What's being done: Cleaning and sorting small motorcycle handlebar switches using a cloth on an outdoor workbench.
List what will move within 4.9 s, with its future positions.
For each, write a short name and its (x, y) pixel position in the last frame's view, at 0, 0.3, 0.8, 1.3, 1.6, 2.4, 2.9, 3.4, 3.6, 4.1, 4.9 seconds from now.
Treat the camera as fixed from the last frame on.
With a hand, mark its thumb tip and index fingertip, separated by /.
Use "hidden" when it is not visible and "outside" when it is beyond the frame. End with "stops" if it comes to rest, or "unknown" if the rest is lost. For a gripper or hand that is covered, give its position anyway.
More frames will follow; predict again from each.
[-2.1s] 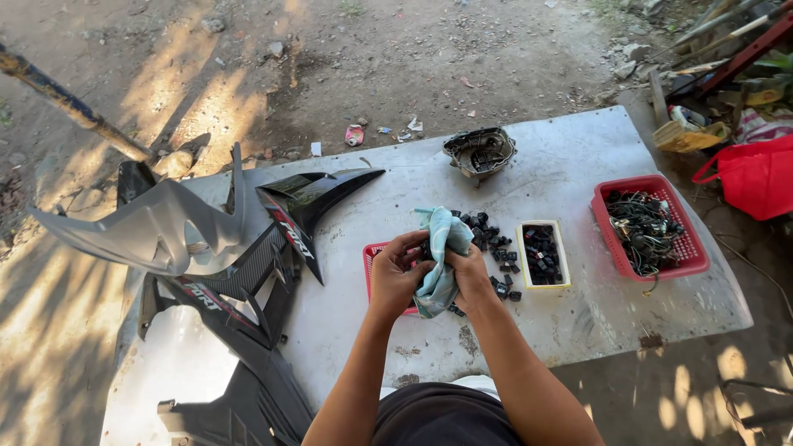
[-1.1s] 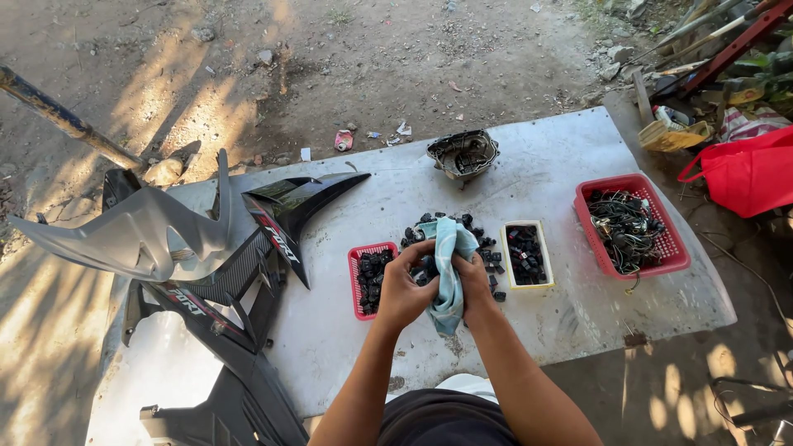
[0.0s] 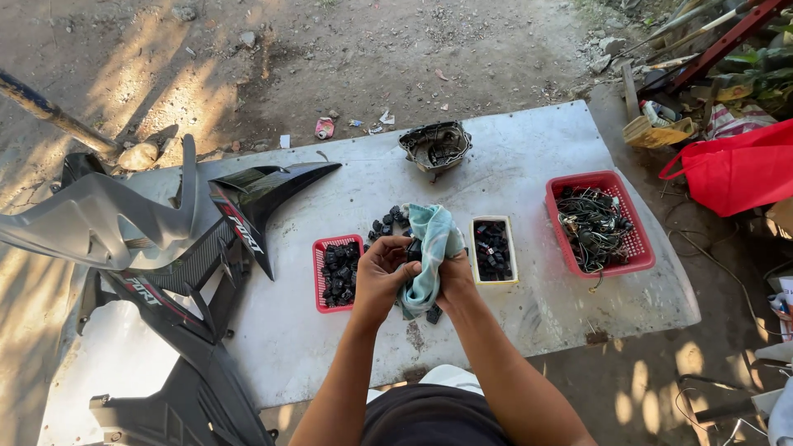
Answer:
light blue cloth: (429, 256) (439, 266) (424, 288) (380, 315) (364, 310) (364, 299) (408, 283) (430, 264) (427, 267) (424, 251) (445, 230)
small black switch: (414, 250) (424, 260) (395, 263) (362, 280) (346, 281) (360, 267) hidden hidden hidden hidden hidden
black switch with cream connector: hidden hidden hidden hidden hidden hidden hidden (427, 239) (424, 241) (418, 225) (387, 218)
left hand: (426, 266)/(412, 241) (439, 267)/(427, 248) (397, 268)/(390, 254) (362, 281)/(352, 271) (344, 281)/(338, 276) (340, 284)/(343, 280) (391, 262)/(394, 262) (422, 244)/(419, 243) (424, 243)/(419, 245) (422, 221)/(421, 219) (398, 223)/(389, 208)
right hand: (444, 246)/(444, 235) (446, 246)/(446, 234) (428, 244)/(431, 275) (364, 299)/(365, 279) (354, 281)/(352, 278) (361, 275)/(358, 279) (413, 262)/(415, 261) (431, 244)/(434, 235) (428, 247)/(429, 240) (429, 231)/(425, 228) (473, 206)/(456, 204)

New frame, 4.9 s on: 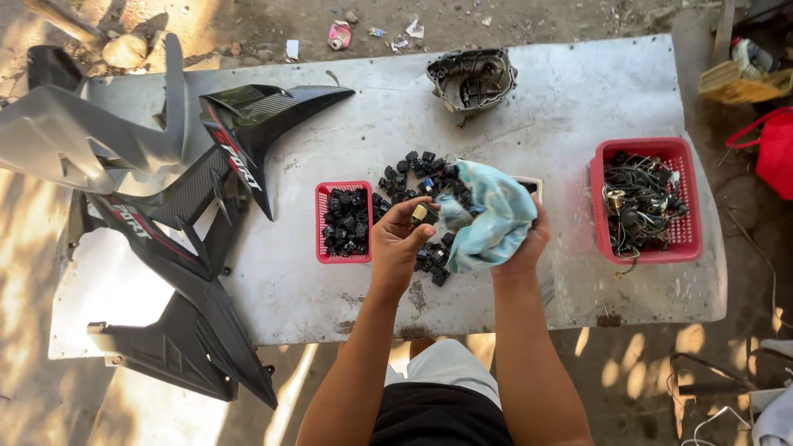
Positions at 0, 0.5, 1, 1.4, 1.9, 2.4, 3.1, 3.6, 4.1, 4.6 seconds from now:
light blue cloth: (491, 219) (396, 247) (352, 250) (357, 262) (375, 254) (394, 262) (413, 249) (429, 256) (411, 279) (408, 271)
black switch with cream connector: (424, 214) (382, 255) hidden hidden hidden (349, 244) (391, 256) (389, 250) (380, 258) (372, 266)
left hand: (437, 226)/(427, 199) (391, 266)/(390, 239) (329, 258)/(330, 231) (333, 269)/(336, 242) (348, 266)/(350, 238) (334, 248)/(348, 222) (418, 270)/(396, 255) (401, 262)/(398, 230) (402, 282)/(405, 259) (385, 275)/(387, 257)
right hand: (532, 195)/(510, 189) (408, 235)/(399, 221) (342, 256)/(353, 225) (366, 249)/(362, 232) (374, 247)/(372, 244) (412, 227)/(402, 228) (413, 234)/(410, 252) (456, 232)/(449, 214) (399, 261)/(406, 262) (400, 249)/(404, 235)

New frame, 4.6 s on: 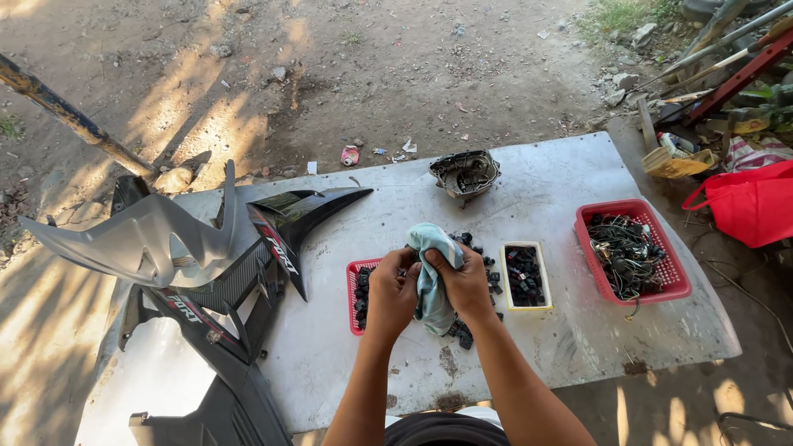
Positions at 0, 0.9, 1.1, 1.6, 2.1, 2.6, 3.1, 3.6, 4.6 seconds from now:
light blue cloth: (434, 273) (429, 269) (425, 285) (435, 291) (434, 287) (436, 283) (436, 278) (432, 278) (430, 282)
left hand: (420, 261)/(420, 251) (409, 255)/(411, 258) (412, 258)/(417, 260) (423, 265)/(421, 269) (424, 260)/(424, 261) (421, 260)/(421, 258) (428, 263)/(428, 248) (434, 265)/(435, 250) (410, 251)/(422, 242)
right hand: (426, 253)/(428, 248) (424, 270)/(426, 236) (425, 276)/(417, 251) (438, 264)/(430, 256) (440, 257)/(431, 256) (436, 253)/(434, 263) (427, 249)/(427, 258) (433, 237)/(431, 250) (428, 246)/(423, 249)

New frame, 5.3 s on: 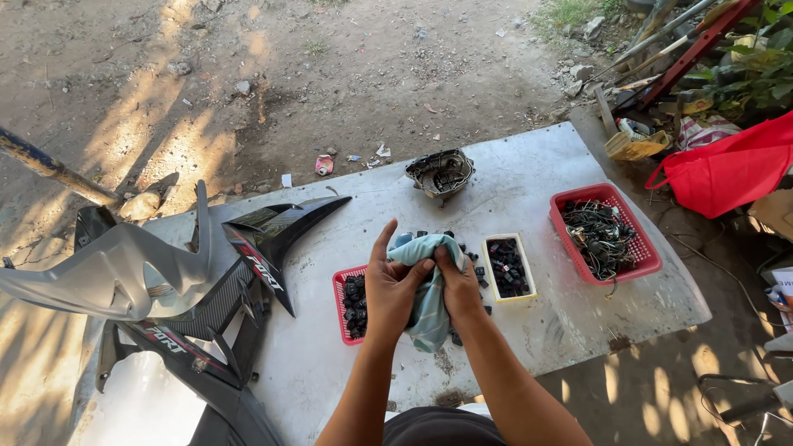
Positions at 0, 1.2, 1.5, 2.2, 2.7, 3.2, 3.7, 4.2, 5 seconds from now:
light blue cloth: (428, 289) (430, 287) (434, 291) (439, 283) (444, 290) (447, 277) (432, 282) (430, 283) (422, 300)
black switch with cream connector: hidden hidden hidden (415, 257) (423, 265) (431, 253) (410, 256) (406, 265) (400, 279)
left hand: (431, 263)/(390, 221) (415, 257)/(405, 243) (417, 262)/(408, 252) (427, 265)/(417, 243) (433, 268)/(431, 236) (437, 259)/(429, 241) (427, 258)/(420, 242) (416, 265)/(416, 252) (410, 282)/(412, 263)
right hand: (438, 246)/(434, 262) (429, 263)/(424, 267) (428, 264)/(430, 280) (433, 250)/(429, 253) (435, 242)/(440, 269) (464, 228)/(456, 250) (430, 244)/(428, 264) (421, 246)/(425, 278) (420, 256)/(422, 281)

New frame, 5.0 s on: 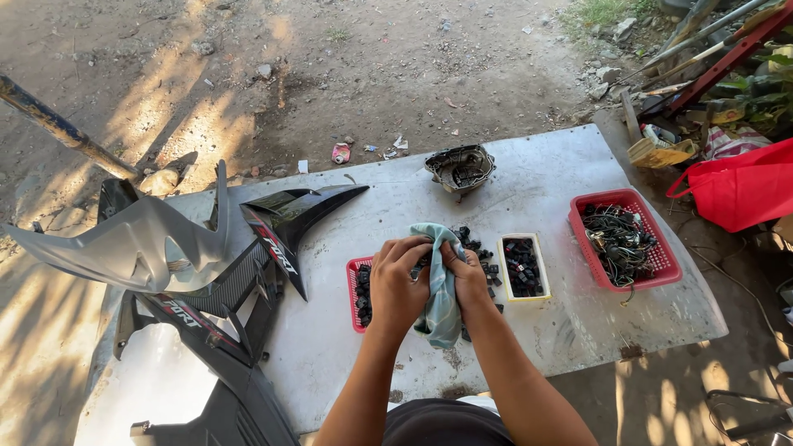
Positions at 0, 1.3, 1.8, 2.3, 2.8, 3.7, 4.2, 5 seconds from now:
light blue cloth: (441, 284) (392, 298) (384, 295) (419, 288) (482, 276) (463, 268) (427, 259) (400, 295)
black switch with cream connector: (423, 260) hidden (378, 259) (408, 253) hidden hidden (407, 265) (379, 281)
left hand: (432, 264)/(436, 245) (371, 268)/(381, 236) (369, 270)/(379, 256) (403, 265)/(409, 247) (473, 257)/(470, 242) (441, 252)/(446, 245) (406, 259)/(408, 256) (371, 272)/(369, 270)
right hand: (442, 240)/(442, 265) (391, 257)/(388, 257) (384, 263)/(380, 261) (416, 257)/(411, 250) (476, 239)/(475, 261) (454, 263)/(446, 254) (411, 244)/(413, 253) (381, 283)/(374, 275)

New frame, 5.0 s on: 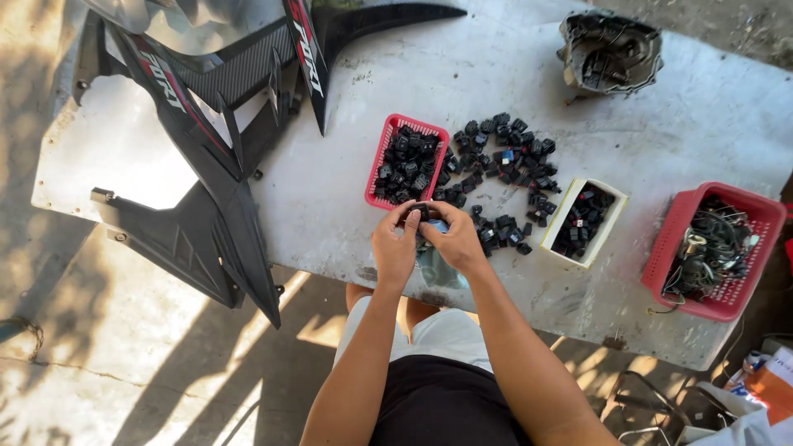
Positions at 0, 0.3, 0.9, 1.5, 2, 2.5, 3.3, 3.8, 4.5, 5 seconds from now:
light blue cloth: (437, 254) (435, 230) (437, 215) (476, 183) (473, 188) (496, 185) (571, 242) (554, 278) (540, 275) (540, 297)
black switch with cream connector: (420, 212) (427, 186) (397, 162) (397, 162) (397, 162) (397, 162) hidden hidden hidden hidden
black rectangular switch: hidden hidden hidden (479, 137) (488, 146) (509, 145) (522, 230) (561, 294) (556, 290) (579, 315)
left hand: (416, 211)/(415, 202) (426, 191)/(419, 181) (424, 179)/(423, 173) (470, 151)/(468, 143) (477, 156)/(480, 147) (507, 141)/(503, 138) (517, 229)/(510, 217) (570, 308)/(554, 289) (571, 288)/(582, 256) (599, 288)/(611, 285)
right hand: (421, 226)/(418, 207) (432, 192)/(430, 190) (437, 181)/(435, 177) (493, 152)/(488, 148) (485, 154)/(488, 152) (505, 157)/(511, 145) (638, 222)/(628, 212) (562, 291)/(538, 254) (593, 257)/(580, 237) (605, 255)/(568, 241)

